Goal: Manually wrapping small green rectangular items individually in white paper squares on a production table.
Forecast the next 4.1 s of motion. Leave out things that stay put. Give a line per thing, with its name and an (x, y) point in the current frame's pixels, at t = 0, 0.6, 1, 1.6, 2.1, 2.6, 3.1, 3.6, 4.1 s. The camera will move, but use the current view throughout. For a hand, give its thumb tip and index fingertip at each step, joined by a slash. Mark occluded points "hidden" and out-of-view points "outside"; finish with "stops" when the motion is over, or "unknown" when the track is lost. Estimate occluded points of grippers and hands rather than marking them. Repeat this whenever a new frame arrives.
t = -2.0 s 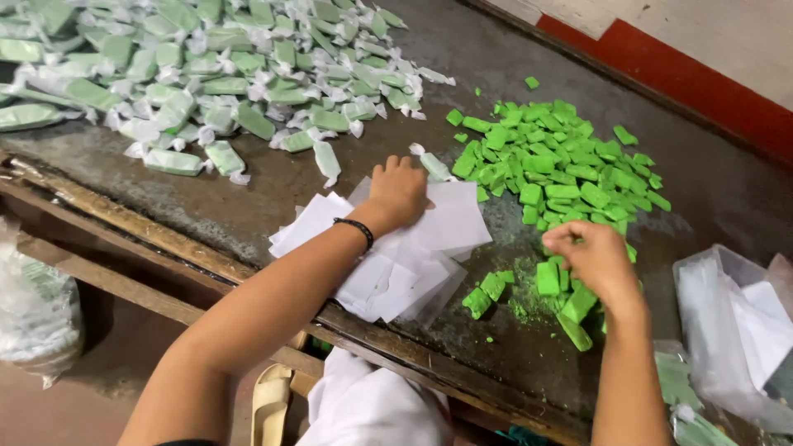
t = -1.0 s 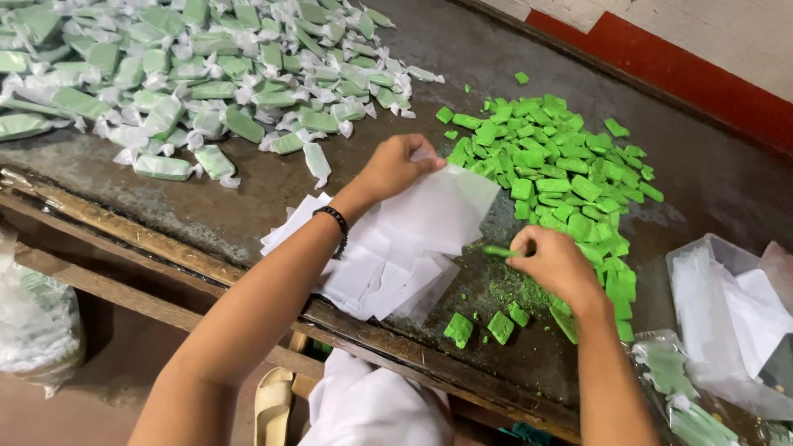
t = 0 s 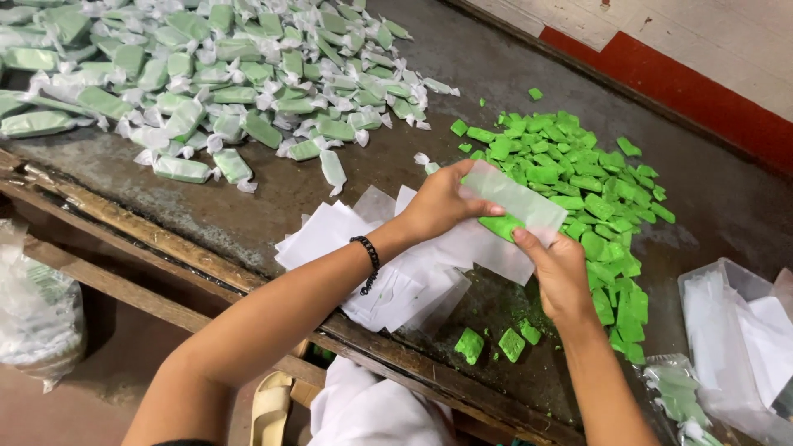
green rectangular candy: (502, 227) (521, 230) (515, 236) (525, 233) (522, 232) (524, 254) hidden hidden hidden
white paper square: (508, 223) (525, 229) (522, 219) (523, 232) (522, 232) (524, 254) hidden hidden hidden
green rectangular candy: hidden hidden hidden hidden hidden hidden (527, 257) (528, 244) (524, 216)
left hand: (501, 214)/(493, 177) (517, 239)/(518, 223) (522, 233)/(487, 151) (511, 240)/(519, 221) (504, 240)/(515, 220) (510, 273)/(501, 265) (420, 202)/(407, 189) (427, 173)/(419, 169) (440, 181)/(438, 153)
right hand: (512, 226)/(513, 225) (530, 238)/(527, 236) (531, 241)/(555, 192) (551, 231)/(551, 229) (554, 228)/(554, 235) (534, 245)/(543, 239) (512, 264)/(526, 250) (541, 253)/(530, 240) (539, 229)/(536, 215)

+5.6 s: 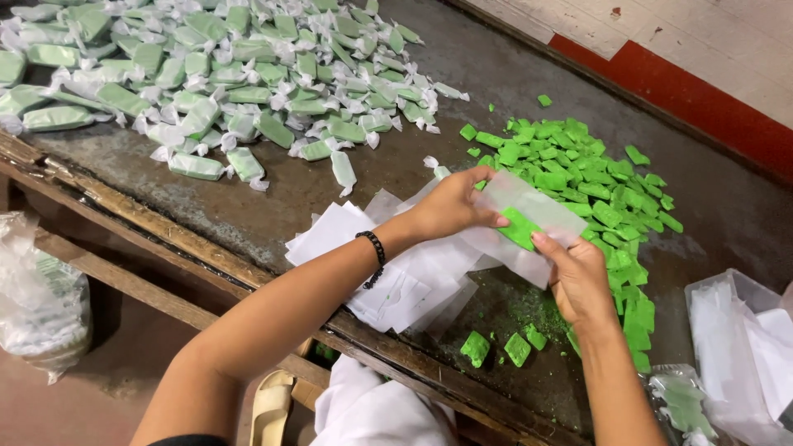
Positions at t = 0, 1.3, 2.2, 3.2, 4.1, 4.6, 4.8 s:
green rectangular candy: (519, 228) (512, 233) (526, 227) (516, 84) hidden hidden hidden
white paper square: (525, 225) (523, 228) (528, 228) (519, 82) hidden hidden hidden
green rectangular candy: hidden hidden hidden hidden (546, 245) (492, 235) (517, 227)
white paper square: hidden hidden hidden (449, 234) (439, 225) (508, 211) (510, 219)
left hand: (503, 219)/(507, 187) (516, 223)/(505, 215) (518, 237)/(518, 222) (474, 156)/(484, 136) (434, 201)/(439, 189) (497, 201)/(482, 199) (505, 229)/(499, 210)
right hand: (535, 235)/(539, 234) (555, 229)/(555, 206) (538, 244)/(549, 238) (585, 227)/(583, 227) (539, 254)/(546, 242) (510, 243)/(509, 231) (528, 238)/(546, 208)

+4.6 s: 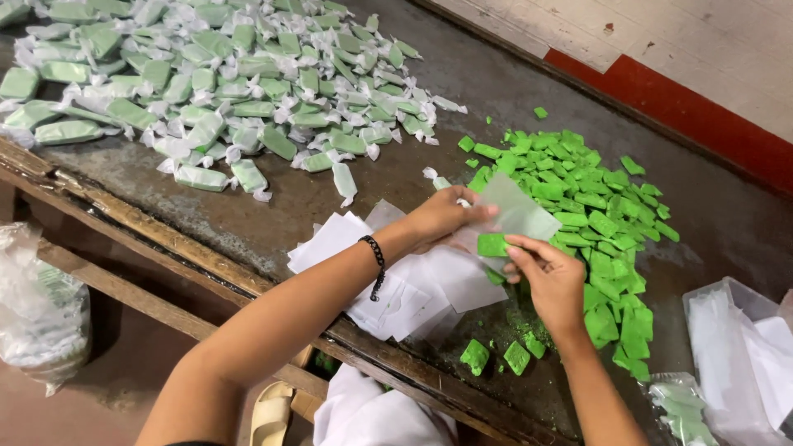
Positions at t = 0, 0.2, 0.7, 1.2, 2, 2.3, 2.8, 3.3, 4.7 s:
green rectangular candy: (493, 244) (518, 236) (522, 234) (516, 241) (523, 247) (517, 260) (519, 244) (535, 250) hidden
white paper square: (508, 221) (510, 229) (528, 225) (521, 242) (528, 241) (525, 251) (521, 242) (535, 251) hidden
left hand: (498, 210)/(483, 209) (506, 238)/(499, 219) (511, 227)/(512, 217) (514, 229)/(513, 221) (515, 244)/(510, 233) (517, 252)/(520, 242) (512, 241)/(518, 235) (513, 249)/(508, 269) (504, 220)/(499, 204)
right hand: (511, 252)/(510, 240) (528, 247)/(546, 218) (528, 246)/(530, 241) (522, 243)/(526, 236) (512, 256)/(553, 206) (530, 252)/(531, 241) (543, 245)/(545, 237) (571, 241)/(581, 246) (525, 238)/(533, 237)

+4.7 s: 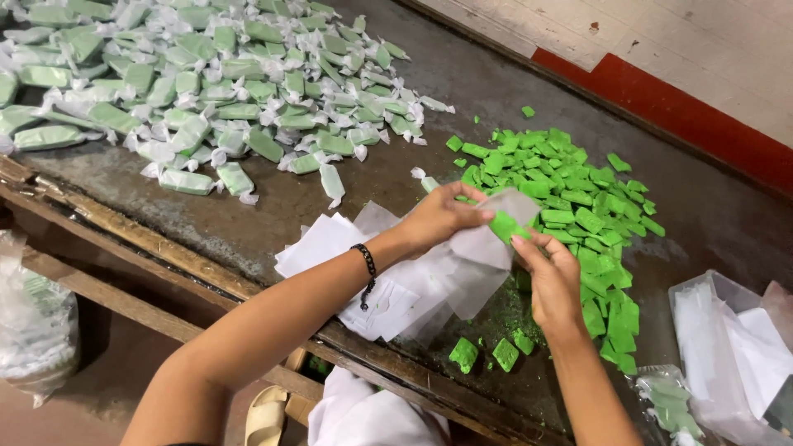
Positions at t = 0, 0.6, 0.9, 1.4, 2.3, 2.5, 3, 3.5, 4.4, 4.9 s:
green rectangular candy: (508, 228) (534, 221) (549, 219) (507, 232) (508, 231) (507, 234) (509, 237) (529, 229) (519, 254) (520, 242)
white paper square: (496, 225) (498, 231) (503, 229) (501, 216) (506, 231) (508, 234) (511, 239) (532, 224) (519, 250) (520, 242)
left hand: (493, 221)/(488, 205) (480, 202)/(456, 225) (463, 200)/(427, 221) (484, 216)/(485, 210) (495, 220)/(493, 220) (499, 224)/(499, 219) (504, 227)/(503, 227) (470, 189)/(482, 156) (509, 265)/(515, 245) (506, 253)/(519, 228)
right hand: (514, 238)/(522, 237) (543, 236)/(555, 235) (557, 231)/(569, 232) (521, 236)/(527, 234) (517, 234)/(514, 235) (516, 237)/(517, 236) (519, 238)/(523, 233) (543, 234)/(547, 232) (528, 248)/(528, 239) (545, 240)/(552, 244)

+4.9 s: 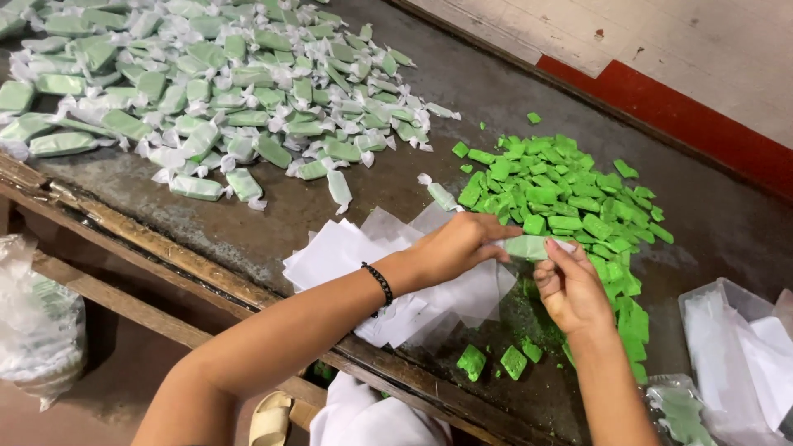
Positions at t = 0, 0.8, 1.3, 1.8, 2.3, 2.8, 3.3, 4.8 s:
green rectangular candy: (525, 248) (354, 46) hidden hidden hidden hidden hidden hidden
white paper square: (525, 248) (354, 46) hidden hidden hidden hidden hidden hidden
green rectangular candy: hidden hidden hidden hidden hidden hidden (515, 231) (527, 248)
white paper square: hidden (459, 262) (466, 225) (465, 208) (453, 194) (464, 197) (490, 219) (516, 237)
left hand: (511, 258)/(524, 233) (450, 148)/(459, 157) (437, 218)/(452, 200) (448, 195)/(446, 179) (439, 174)/(444, 180) (462, 182)/(456, 177) (498, 221)/(491, 209) (513, 263)/(521, 254)
right hand: (550, 245)/(557, 250) (553, 259)/(556, 257) (537, 319)/(521, 297) (531, 277)/(521, 277) (569, 267)/(543, 247) (556, 260)/(568, 257) (524, 251)/(515, 256) (522, 249)/(524, 243)

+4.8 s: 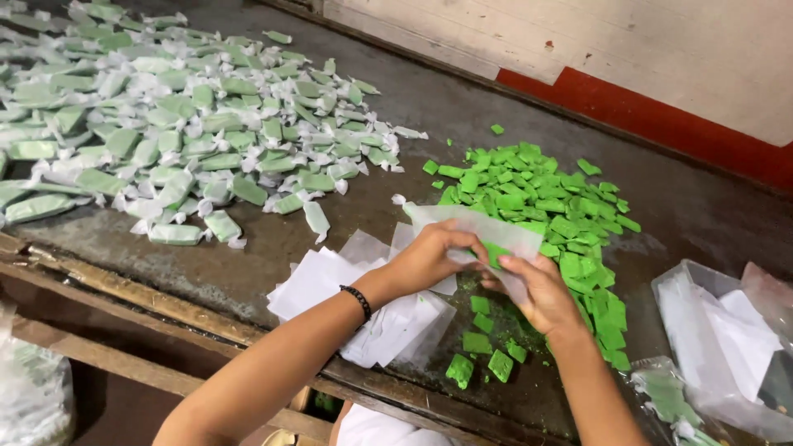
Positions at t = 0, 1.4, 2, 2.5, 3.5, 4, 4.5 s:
green rectangular candy: (498, 255) (524, 250) (492, 271) (495, 256) (493, 213) hidden hidden
white paper square: (486, 245) (526, 243) (492, 267) (492, 255) (493, 213) hidden hidden
white paper square: hidden hidden (442, 222) (442, 222) (442, 222) (435, 237) (421, 233)
left hand: (485, 271)/(492, 261) (460, 226)/(463, 187) (485, 259)/(491, 254) (485, 254)/(486, 238) (455, 216)/(455, 227) (416, 230)/(418, 210) (406, 217)/(401, 212)
right hand: (494, 256)/(496, 250) (545, 250)/(550, 233) (514, 265)/(506, 259) (519, 255)/(516, 246) (521, 247)/(513, 242) (522, 257)/(494, 239) (524, 268)/(506, 255)

